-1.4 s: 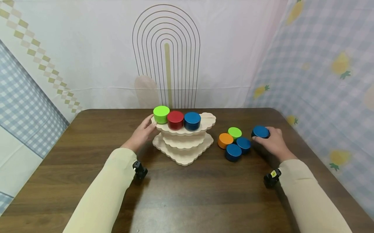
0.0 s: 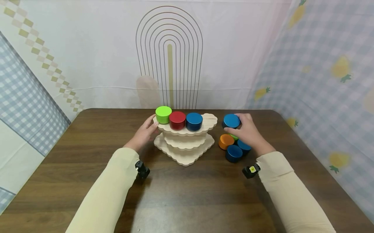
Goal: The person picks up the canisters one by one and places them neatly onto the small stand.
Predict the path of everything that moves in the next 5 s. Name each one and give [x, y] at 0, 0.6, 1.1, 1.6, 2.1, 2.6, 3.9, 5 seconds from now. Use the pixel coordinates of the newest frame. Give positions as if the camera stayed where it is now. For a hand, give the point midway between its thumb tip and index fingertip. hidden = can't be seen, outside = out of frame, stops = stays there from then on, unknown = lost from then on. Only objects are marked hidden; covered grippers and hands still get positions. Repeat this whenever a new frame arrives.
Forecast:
blue round canister: [231, 122] [222, 119] [215, 117] [210, 116] stops
right hand: [230, 122] [222, 119] [215, 117] [210, 116] [208, 116] [210, 114] [240, 132] [246, 142]

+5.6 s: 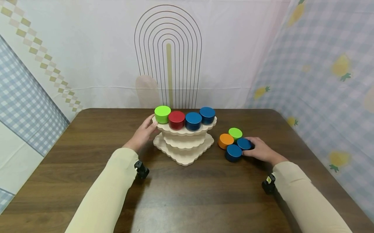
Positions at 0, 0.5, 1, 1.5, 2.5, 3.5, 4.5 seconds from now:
blue round canister: [244, 145] [247, 144] [250, 139] [245, 137] [227, 138] [213, 137] [207, 136]
right hand: [244, 145] [246, 145] [249, 139] [245, 137] [227, 137] [213, 138] [206, 139]

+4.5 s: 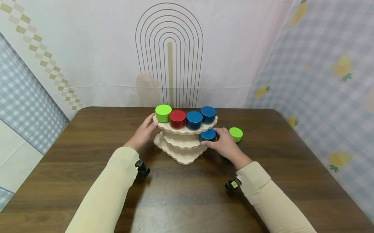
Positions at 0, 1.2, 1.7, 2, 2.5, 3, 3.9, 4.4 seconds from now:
right hand: [207, 138] [210, 136] [220, 138] [225, 141] [231, 144] [234, 148] [235, 152] [234, 152]

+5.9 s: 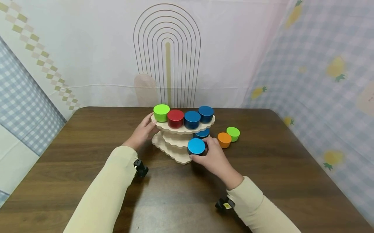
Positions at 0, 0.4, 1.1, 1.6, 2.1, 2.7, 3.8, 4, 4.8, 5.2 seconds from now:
blue round canister: [196, 148] [186, 148] [177, 145] [176, 142] [175, 141] [175, 140] [173, 137] stops
right hand: [197, 148] [187, 150] [177, 147] [177, 144] [175, 141] [178, 142] [179, 140] [179, 140] [193, 142] [205, 140]

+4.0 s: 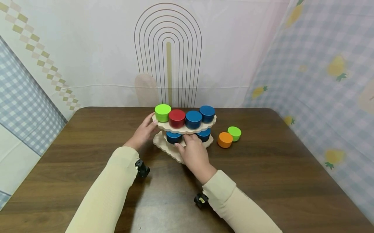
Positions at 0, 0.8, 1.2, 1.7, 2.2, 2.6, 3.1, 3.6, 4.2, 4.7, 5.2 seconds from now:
orange round canister: [225, 140] [225, 140] [225, 140] [225, 140] [225, 140] [225, 140] [225, 139] [225, 139] [224, 140] [220, 141] [217, 142]
right hand: [180, 140] [194, 142] [206, 140] [222, 136] [231, 133] [232, 135] [229, 139] [227, 140] [225, 141] [221, 143] [218, 145]

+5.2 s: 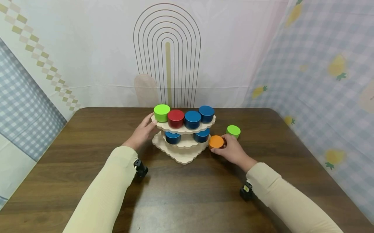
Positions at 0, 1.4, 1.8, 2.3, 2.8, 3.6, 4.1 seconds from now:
orange round canister: [216, 142] [208, 142] [207, 141] [206, 142] [204, 144] stops
right hand: [217, 145] [208, 144] [205, 143] [204, 141] [214, 136] [227, 128] [233, 128]

